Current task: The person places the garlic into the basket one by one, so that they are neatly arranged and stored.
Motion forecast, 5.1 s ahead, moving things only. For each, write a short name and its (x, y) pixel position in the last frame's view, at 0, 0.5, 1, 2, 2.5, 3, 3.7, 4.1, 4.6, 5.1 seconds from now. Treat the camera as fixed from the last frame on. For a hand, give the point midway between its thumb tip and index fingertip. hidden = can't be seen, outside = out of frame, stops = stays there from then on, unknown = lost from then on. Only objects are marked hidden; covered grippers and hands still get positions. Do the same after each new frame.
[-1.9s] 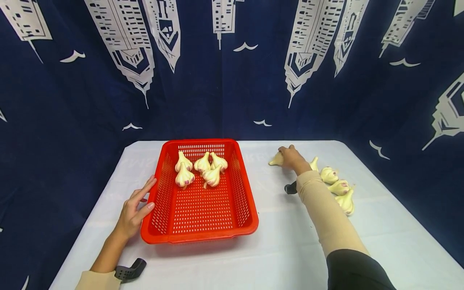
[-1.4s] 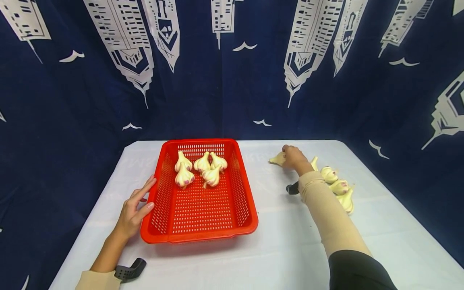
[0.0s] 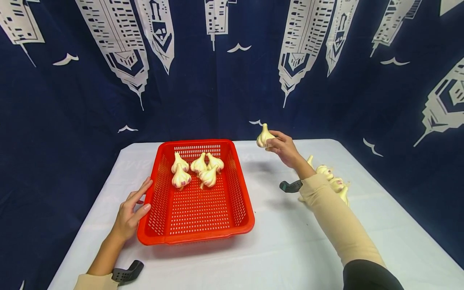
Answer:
white garlic bulb: (265, 139) (252, 140) (236, 144) (202, 158) (180, 179) (176, 193) (175, 201) (174, 199) stops
right hand: (272, 137) (259, 138) (241, 142) (205, 158) (185, 179) (181, 192) (183, 201) (181, 195) (190, 177) (214, 156)

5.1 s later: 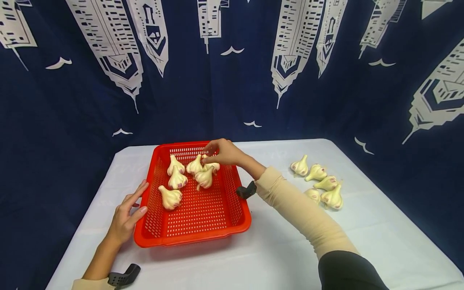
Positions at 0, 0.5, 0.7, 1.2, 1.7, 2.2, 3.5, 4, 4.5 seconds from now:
white garlic bulb: (300, 167) (300, 167) (300, 167) (300, 167) (300, 167) (300, 167) (299, 165) (298, 162) (294, 155)
right hand: (209, 157) (241, 148) (252, 146) (279, 146) (302, 147) (310, 155) (303, 164) (302, 160) (296, 155)

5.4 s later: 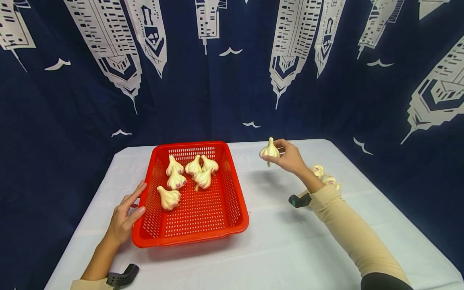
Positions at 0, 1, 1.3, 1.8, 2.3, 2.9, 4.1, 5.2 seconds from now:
white garlic bulb: (270, 152) (248, 150) (241, 150) (226, 151) (212, 152) (195, 158) (186, 187) (190, 193)
right hand: (273, 151) (250, 150) (244, 150) (229, 152) (216, 152) (198, 156) (193, 187) (191, 185)

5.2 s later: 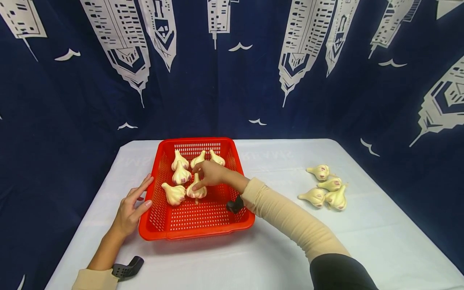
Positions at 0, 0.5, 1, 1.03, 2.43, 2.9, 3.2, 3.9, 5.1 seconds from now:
white garlic bulb: (315, 197) (315, 197) (315, 197) (315, 197) (315, 197) (315, 197) (315, 197) (317, 195) (308, 180)
right hand: (198, 181) (202, 167) (221, 157) (223, 157) (290, 167) (311, 176) (317, 182) (318, 191) (307, 179)

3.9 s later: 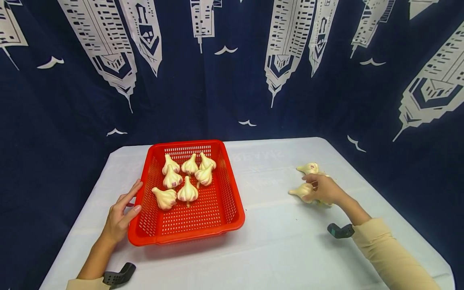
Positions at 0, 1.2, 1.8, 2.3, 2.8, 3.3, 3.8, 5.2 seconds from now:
white garlic bulb: (304, 192) (294, 177) (275, 167) (259, 162) (242, 160) (223, 160) (204, 170) (205, 188)
right hand: (307, 189) (296, 177) (278, 166) (262, 162) (243, 159) (225, 156) (207, 166) (209, 187)

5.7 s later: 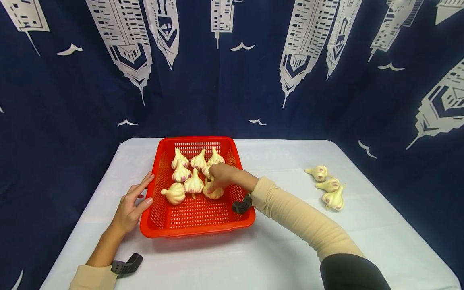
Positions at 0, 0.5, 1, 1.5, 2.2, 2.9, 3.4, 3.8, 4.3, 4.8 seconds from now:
right hand: (217, 188) (215, 181) (225, 165) (242, 162) (267, 164) (303, 166) (330, 172) (350, 181) (351, 193) (343, 196)

